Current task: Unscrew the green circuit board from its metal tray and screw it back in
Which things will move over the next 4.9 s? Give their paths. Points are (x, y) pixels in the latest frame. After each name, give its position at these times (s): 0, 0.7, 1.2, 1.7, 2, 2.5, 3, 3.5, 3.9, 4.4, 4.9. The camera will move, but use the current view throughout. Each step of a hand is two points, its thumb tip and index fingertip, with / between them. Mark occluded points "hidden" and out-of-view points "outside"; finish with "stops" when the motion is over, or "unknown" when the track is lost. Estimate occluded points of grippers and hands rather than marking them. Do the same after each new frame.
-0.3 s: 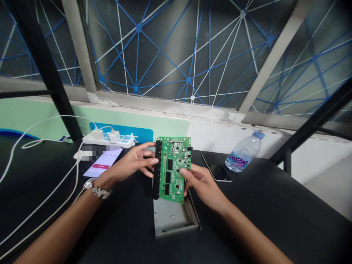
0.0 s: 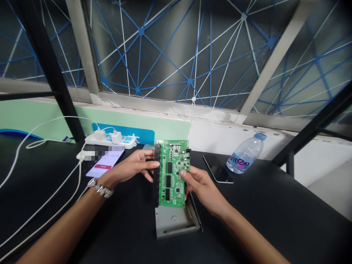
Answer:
green circuit board: (172, 173) (172, 174) (171, 183) (170, 177) (171, 175) (170, 169) (170, 163) (165, 183) (167, 180) (164, 179) (162, 179)
left hand: (160, 165)/(167, 156) (167, 164)/(170, 154) (170, 171)/(171, 158) (170, 165)/(171, 155) (170, 166)/(169, 153) (155, 146)/(154, 161) (150, 142)/(155, 167) (160, 150)/(155, 172) (166, 160)/(163, 169) (170, 167)/(173, 167) (168, 169)/(169, 165)
right hand: (182, 170)/(174, 176) (175, 184)/(176, 183) (174, 185)/(175, 189) (176, 179)/(168, 180) (169, 192)/(169, 178) (177, 180)/(177, 184) (181, 172)/(181, 176) (185, 182)/(179, 163) (181, 182)/(181, 152) (166, 213)/(176, 160) (176, 205)/(178, 160)

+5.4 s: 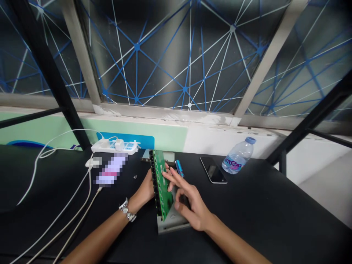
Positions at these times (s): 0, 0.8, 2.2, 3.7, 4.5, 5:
green circuit board: (161, 183) (158, 186) (167, 181) (176, 183) (169, 186) (165, 192)
right hand: (175, 207)/(172, 169) (178, 216)/(169, 174) (176, 190)/(175, 167) (178, 185)/(178, 170) (176, 199)/(170, 176) (171, 211)/(168, 188)

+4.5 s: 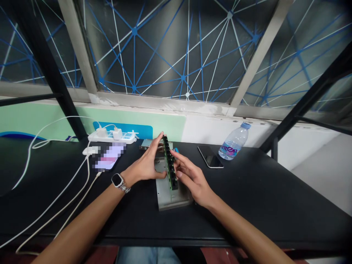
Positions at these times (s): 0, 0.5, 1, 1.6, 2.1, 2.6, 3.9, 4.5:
green circuit board: (170, 163) (167, 167) (174, 161) (168, 162) (172, 163) (172, 163) (176, 175) (167, 170)
left hand: (167, 173)/(162, 133) (164, 164)/(159, 130) (160, 159)/(165, 141) (163, 160)/(160, 161) (171, 159)/(174, 158) (174, 158)/(176, 156) (178, 163)/(174, 150) (162, 155)/(163, 146)
right hand: (177, 172)/(171, 152) (173, 183)/(170, 163) (184, 165)/(186, 169) (185, 166)/(182, 170) (171, 176)/(176, 163) (172, 172)/(176, 161) (169, 183)/(168, 176) (174, 168)/(177, 162)

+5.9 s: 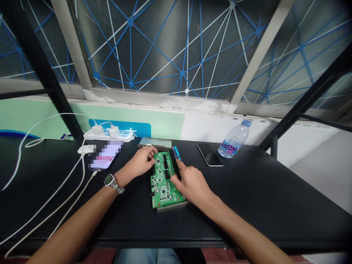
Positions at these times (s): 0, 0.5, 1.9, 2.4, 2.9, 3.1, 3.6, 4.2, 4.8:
left hand: (152, 159)/(158, 154) (151, 160)/(157, 157) (153, 155)/(157, 158) (153, 156)/(157, 157) (154, 156)/(159, 158) (154, 156)/(159, 158) (152, 155)/(156, 156) (138, 154)/(140, 154) (129, 160)/(132, 162)
right hand: (177, 175)/(175, 164) (177, 177)/(176, 163) (178, 179)/(177, 163) (166, 179)/(173, 179) (171, 178)/(175, 180) (175, 175)/(178, 169) (181, 183)/(176, 164) (176, 183)/(174, 165) (175, 184)/(172, 165)

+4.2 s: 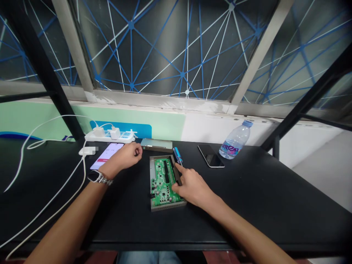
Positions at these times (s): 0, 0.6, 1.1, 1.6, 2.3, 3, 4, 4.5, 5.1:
blue-handled screwdriver: (180, 161) (180, 161) (180, 161) (180, 161) (184, 169) (192, 153) (203, 154) stops
small silver screw: hidden hidden (133, 163) (133, 163) (157, 162) (159, 161) stops
left hand: (139, 155)/(141, 155) (130, 161)/(134, 163) (131, 160)/(134, 162) (131, 159)/(133, 162) (157, 161)/(157, 164) (160, 160)/(158, 163) (160, 157)/(158, 161) (161, 166)/(160, 161) (161, 163)/(160, 165)
right hand: (177, 185)/(175, 166) (176, 185)/(173, 166) (176, 182)/(173, 166) (172, 178)/(174, 163) (184, 172)/(186, 173) (182, 157)/(184, 158) (188, 153)/(191, 155) stops

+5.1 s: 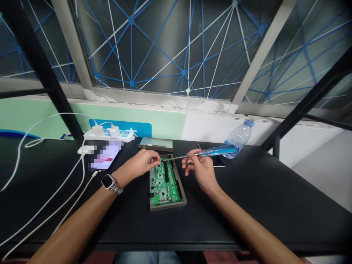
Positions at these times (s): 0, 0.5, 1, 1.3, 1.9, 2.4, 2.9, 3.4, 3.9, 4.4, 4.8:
green circuit board: (166, 183) (166, 183) (166, 183) (166, 183) (166, 183) (166, 183) (174, 185) stops
grey metal tray: (167, 183) (167, 183) (167, 183) (167, 183) (167, 183) (167, 182) (175, 186) stops
blue-handled screwdriver: (203, 154) (202, 152) (202, 151) (203, 152) (206, 151) (205, 151) (178, 134) (161, 130) stops
small silver screw: (161, 161) (164, 162) (165, 164) (164, 164) (167, 163) (171, 164) (163, 161) (159, 158) (160, 158) (159, 159) hidden
left hand: (161, 162)/(160, 165) (164, 164)/(163, 166) (165, 166)/(165, 164) (159, 165)/(160, 166) (163, 165)/(164, 167) (154, 156)/(157, 156) (158, 158)/(161, 159) (161, 153)/(165, 154) stops
right hand: (188, 151)/(189, 155) (190, 151)/(184, 155) (190, 151)/(185, 157) (189, 151)/(184, 158) (193, 150)/(188, 157) (191, 151)/(186, 158) (168, 139)/(171, 151) (155, 135)/(160, 145) (156, 136)/(160, 146) stops

